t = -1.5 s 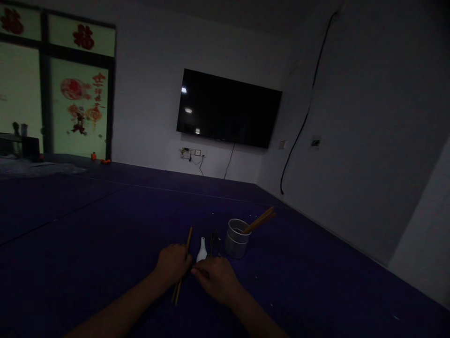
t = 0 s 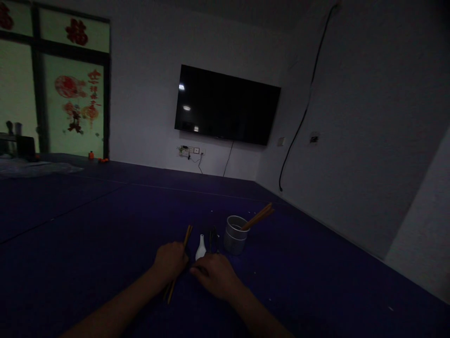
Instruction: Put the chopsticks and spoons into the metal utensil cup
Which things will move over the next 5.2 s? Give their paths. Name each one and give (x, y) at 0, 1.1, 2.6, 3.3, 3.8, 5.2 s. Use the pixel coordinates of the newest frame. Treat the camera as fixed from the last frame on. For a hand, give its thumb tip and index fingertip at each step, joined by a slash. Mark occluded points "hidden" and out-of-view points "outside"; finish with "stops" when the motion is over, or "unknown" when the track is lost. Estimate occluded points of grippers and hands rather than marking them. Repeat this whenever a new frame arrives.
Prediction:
wooden chopsticks: (179, 264) (178, 263) (201, 254) (221, 244) (253, 243) (252, 220)
left hand: (183, 255)/(181, 256) (183, 255)/(180, 257) (202, 255)/(200, 261) (208, 267)/(205, 269) (204, 256)/(198, 264) (199, 253)/(194, 263)
right hand: (193, 271)/(194, 276) (191, 272)/(193, 274) (203, 244)/(203, 259) (219, 239)/(212, 249) (238, 240)/(226, 240) (253, 220)/(280, 216)

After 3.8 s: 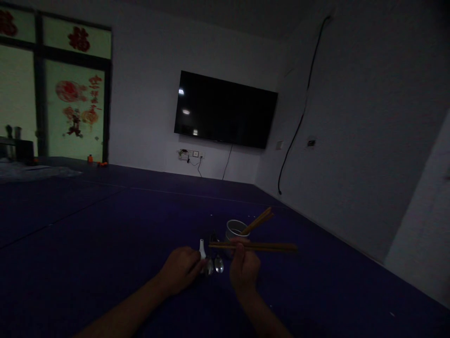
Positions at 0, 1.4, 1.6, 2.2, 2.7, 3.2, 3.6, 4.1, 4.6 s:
wooden chopsticks: (253, 247) (252, 224) (252, 224) hidden hidden hidden hidden hidden hidden
white ceramic spoon: (202, 253) (202, 253) (202, 253) (202, 253) (202, 253) (200, 256) (199, 256) (193, 255) (192, 256)
left hand: (204, 261)/(198, 269) (199, 258)/(194, 268) (198, 260)/(194, 267) (197, 262)/(193, 268) (199, 261)/(196, 264) (204, 272)/(206, 251) (205, 273)/(203, 257) (202, 263)/(197, 256) (200, 263)/(196, 259)
right hand: (239, 244)/(227, 244) (253, 223)/(280, 220) (267, 226)/(297, 222) (199, 262)/(199, 273) (208, 250)/(209, 263) (209, 258)/(208, 252) (207, 262)/(204, 261) stops

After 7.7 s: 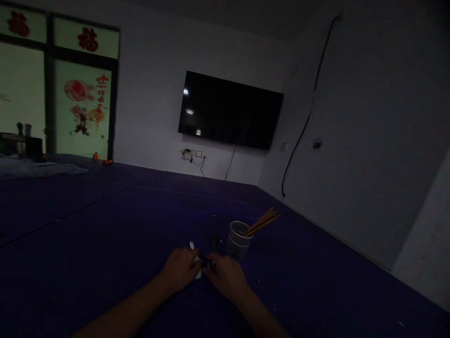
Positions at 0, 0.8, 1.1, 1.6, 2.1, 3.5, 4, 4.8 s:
metal spoon: (212, 253) (210, 246) (189, 244) (200, 249) (217, 251) (234, 241) (233, 241) (244, 234)
left hand: (200, 262)/(198, 262) (200, 259)/(198, 260) (203, 251)/(206, 242) (196, 247)/(200, 247) (199, 249)/(200, 237) (199, 254)/(194, 252) stops
right hand: (207, 270)/(206, 262) (217, 258)/(209, 259) (208, 255)/(201, 241) (202, 264)/(200, 242) (214, 256)/(208, 256) (231, 240)/(226, 239) (229, 239)/(225, 239) (243, 232)/(238, 235)

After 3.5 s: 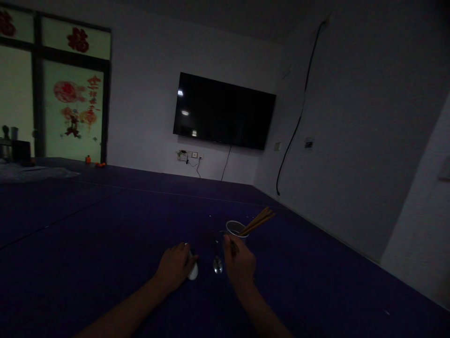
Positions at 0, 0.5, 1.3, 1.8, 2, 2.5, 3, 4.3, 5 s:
white ceramic spoon: (193, 269) (193, 269) (193, 269) (193, 269) (193, 269) (192, 262) (193, 256) (242, 230) (238, 231)
metal spoon: (231, 240) (230, 241) (241, 234) (238, 233) (238, 234) hidden hidden hidden hidden
left hand: (196, 255)/(191, 253) (196, 255)/(192, 254) (196, 255)/(192, 252) (196, 256)/(196, 254) (195, 256)/(196, 259) (202, 264)/(195, 259) (194, 265)/(196, 263) (203, 267)/(206, 269) (202, 267)/(204, 272)
right hand: (227, 239)/(223, 239) (226, 239)/(222, 239) (239, 231)/(234, 234) (234, 234)/(232, 233) (235, 234)/(237, 224) (211, 251)/(204, 244) (210, 251)/(204, 248) (243, 229)/(236, 230) (238, 233)/(236, 233)

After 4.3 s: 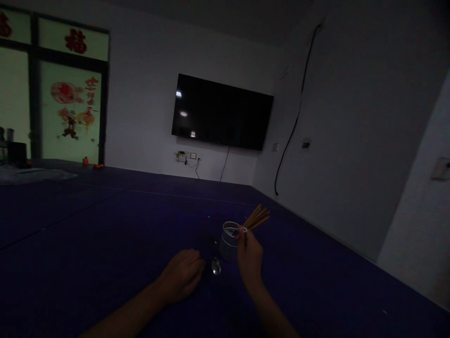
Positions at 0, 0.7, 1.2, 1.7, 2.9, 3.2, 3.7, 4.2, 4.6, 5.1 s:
metal spoon: (216, 260) (216, 260) (216, 260) (216, 260) (216, 260) (216, 260) (216, 260) (216, 260) (215, 248) (208, 250)
left hand: (201, 268)/(205, 270) (201, 269)/(203, 274) (202, 271)/(204, 276) (202, 272)/(202, 280) (202, 275)/(200, 284) (201, 279)/(200, 285) (200, 278)/(203, 282) stops
right hand: (241, 229)/(235, 230) (237, 234)/(234, 234) (235, 238)/(233, 230) (244, 235)/(238, 238) (254, 232)/(252, 226) (257, 233)/(258, 223) (203, 258)/(204, 260) unknown

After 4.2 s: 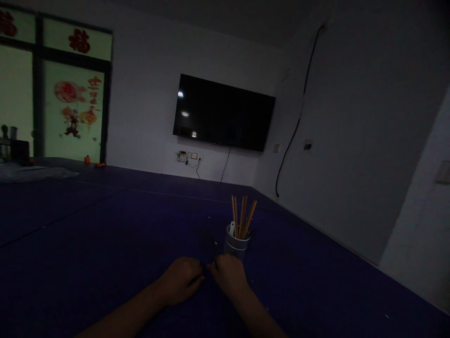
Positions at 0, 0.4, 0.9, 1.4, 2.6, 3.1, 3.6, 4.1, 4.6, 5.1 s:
metal spoon: (216, 246) (215, 249) (209, 251) (193, 245) (196, 258) (199, 265) (211, 251) (256, 234) (249, 231) (252, 231)
left hand: (201, 278)/(201, 284) (201, 278)/(200, 284) (201, 276)/(199, 282) (200, 263)/(200, 268) (201, 265)/(208, 256) (194, 260)/(202, 256) (197, 260)/(205, 250) (198, 259)/(205, 254) (201, 262)/(205, 264) (200, 262)/(203, 268)

